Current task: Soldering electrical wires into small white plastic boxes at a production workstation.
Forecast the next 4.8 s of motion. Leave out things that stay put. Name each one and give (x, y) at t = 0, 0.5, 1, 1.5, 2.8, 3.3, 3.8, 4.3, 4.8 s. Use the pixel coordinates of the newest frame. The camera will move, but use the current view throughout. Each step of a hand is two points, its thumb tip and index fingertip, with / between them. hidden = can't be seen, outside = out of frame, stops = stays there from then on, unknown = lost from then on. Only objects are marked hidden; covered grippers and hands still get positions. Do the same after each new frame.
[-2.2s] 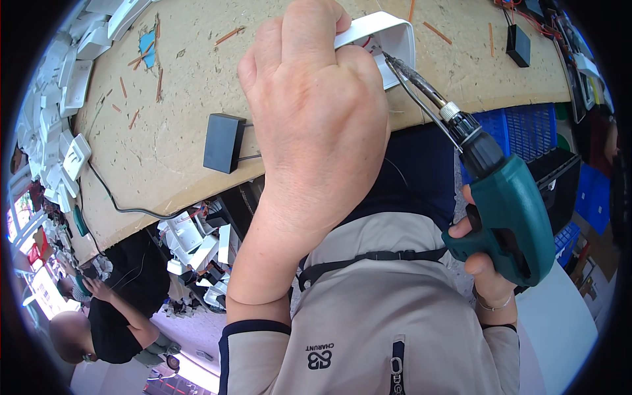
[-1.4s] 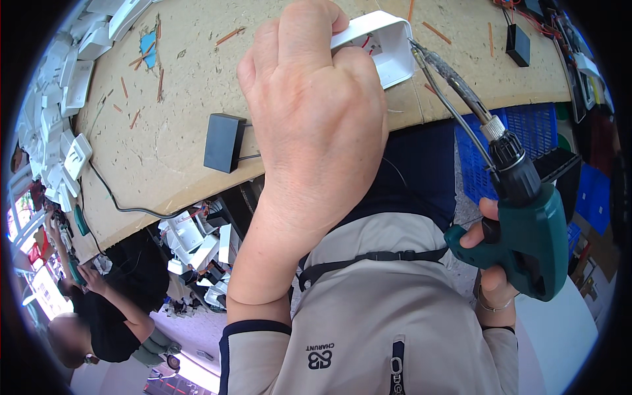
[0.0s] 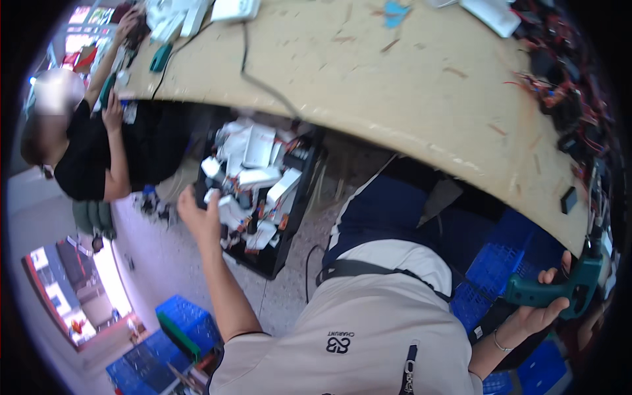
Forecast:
green soldering gun: (583, 275) (599, 294) (586, 294) (565, 284) (563, 204) (566, 266) (529, 301) (531, 285) (533, 276)
white plastic box: hidden outside outside (514, 160) (515, 158) (515, 158) (526, 161) stops
black module with wired circuit board: hidden hidden hidden hidden (441, 113) (453, 122) (452, 121) (445, 121) (444, 121)
left hand: (219, 193)/(198, 181) (451, 0)/outside (433, 7)/outside (477, 160)/(515, 134) (490, 199)/(512, 198) (505, 187)/(519, 184) (513, 167)/(518, 163) (515, 161)/(515, 156) (517, 162)/(516, 157)
right hand: (564, 311)/(575, 264) (576, 329)/(586, 276) (566, 322)/(574, 274) (544, 315)/(553, 267) (559, 235)/(550, 186) (549, 293)/(551, 247) (500, 330)/(521, 285) (496, 320)/(519, 278) (504, 310)/(520, 274)

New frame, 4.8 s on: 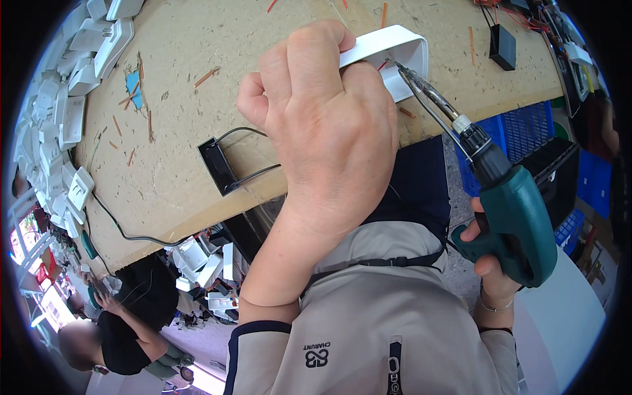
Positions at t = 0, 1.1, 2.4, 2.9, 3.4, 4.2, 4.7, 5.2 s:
green soldering gun: (511, 196) (506, 187) (508, 188) (522, 212) (533, 218) (506, 67) (491, 78) (474, 87)
white plastic box: (382, 65) (384, 65) (383, 64) (383, 65) (379, 64) (364, 78) (366, 79) (344, 78)
black module with wired circuit board: (218, 166) (221, 167) (219, 167) (220, 168) (217, 169) (321, 128) (320, 133) (222, 183)
left hand: (366, 82)/(359, 76) (366, 81)/(361, 78) (369, 80)/(363, 79) (363, 89)/(358, 97) (360, 83)/(355, 89) (266, 70)/(251, 78) (279, 76)/(264, 78) (365, 139)/(383, 122)
right hand: (479, 282)/(493, 193) (471, 269)/(488, 199) (471, 274)/(490, 190) (476, 294)/(499, 201) (492, 293)/(508, 198) (549, 127)/(464, 44) (527, 136)/(457, 52) (515, 140)/(439, 59)

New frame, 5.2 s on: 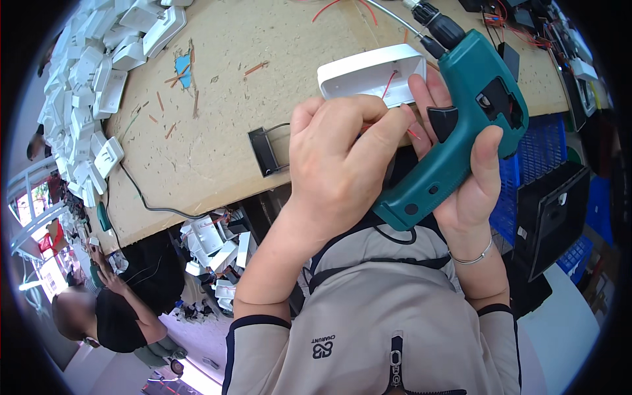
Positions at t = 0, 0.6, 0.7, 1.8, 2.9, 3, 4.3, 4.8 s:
green soldering gun: (476, 91) (476, 86) (476, 85) (517, 204) (511, 175) (512, 175) (510, 182) (510, 182)
white plastic box: (372, 79) (371, 76) (371, 76) (386, 74) (390, 74) (389, 74) hidden hidden
left hand: (386, 129)/(401, 113) (384, 104)/(389, 98) (384, 105)/(388, 98) (374, 81)/(375, 74) stops
right hand: (508, 129)/(450, 70) (513, 127)/(446, 67) (513, 127)/(446, 67) (487, 276)/(494, 200) (479, 253)/(493, 188) (478, 252)/(493, 188) (477, 254)/(501, 178) (468, 261)/(485, 199)

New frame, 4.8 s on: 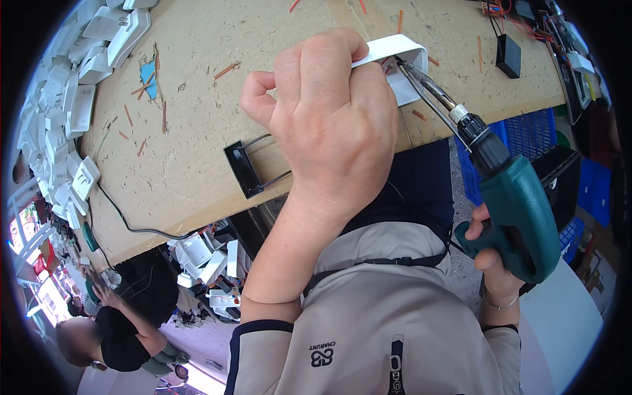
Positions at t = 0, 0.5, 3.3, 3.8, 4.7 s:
green soldering gun: (513, 191) (511, 188) (510, 187) (510, 187) (532, 214)
right hand: (470, 273)/(486, 207) (473, 269)/(489, 196) (471, 267)/(491, 186) (469, 268)/(490, 187) (491, 286)/(493, 206)

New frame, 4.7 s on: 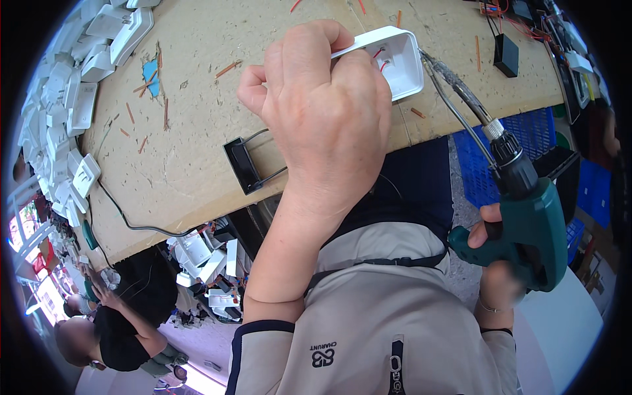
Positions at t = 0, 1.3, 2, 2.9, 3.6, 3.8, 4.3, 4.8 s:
green soldering gun: (531, 210) (508, 177) (513, 192) (537, 204) (550, 197) (560, 178) (549, 157) (548, 168)
white plastic box: (379, 66) (383, 67) (383, 67) (377, 67) (363, 49) (315, 54) (156, 268) hidden
left hand: (366, 67)/(360, 61) (367, 73)/(366, 65) (368, 71)/(366, 65) (366, 67)/(360, 61) (365, 108)/(315, 40) (339, 105)/(269, 56) (172, 279)/(147, 268) (131, 233)/(121, 221)
right hand: (491, 282)/(492, 203) (477, 250)/(482, 186) (476, 272)/(490, 187) (503, 271)/(506, 187) (523, 252)/(527, 178) (537, 239)/(535, 164) (530, 223)/(525, 142) (528, 230)/(527, 150)

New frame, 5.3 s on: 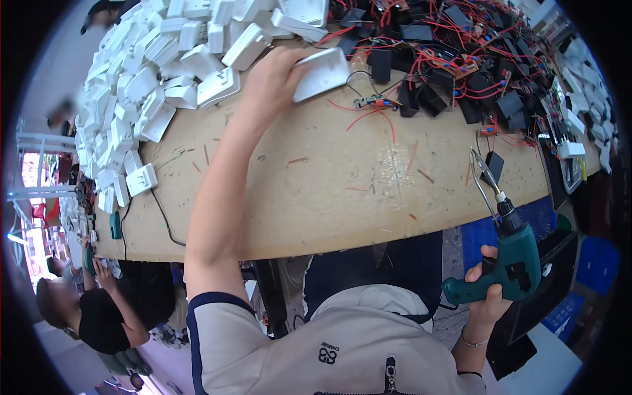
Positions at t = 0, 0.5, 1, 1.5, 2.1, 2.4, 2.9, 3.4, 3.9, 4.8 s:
green soldering gun: (515, 252) (516, 250) (516, 255) (517, 254) (516, 238) (481, 208) (459, 177) (472, 177) (508, 261) (478, 263)
white plastic box: (319, 75) (374, 171) (374, 171) (374, 171) (374, 171) (374, 171) (374, 171) (374, 171) (374, 171) (383, 165)
black module with wired circuit board: hidden hidden hidden outside (186, 113) (277, 199) (298, 201) (304, 203) (303, 204) (302, 210)
black module with green circuit board: hidden hidden hidden (327, 49) (230, 132) stops
left hand: (302, 66)/(305, 56) (367, 164)/(366, 135) (432, 53)/(421, 51) outside (138, 80)/(157, 70) (257, 169)/(265, 160) (375, 217)/(387, 206) (383, 211)/(387, 204) (387, 206)/(387, 194) (383, 184)/(382, 180)
right hand: (496, 289)/(507, 240) (497, 290)/(505, 241) (496, 292)/(503, 245) (498, 289)/(506, 243) (499, 282)/(500, 229) (481, 253)/(458, 196) (471, 214)/(442, 159) (479, 219)/(452, 158) (480, 316)/(485, 251) (445, 320)/(458, 261)

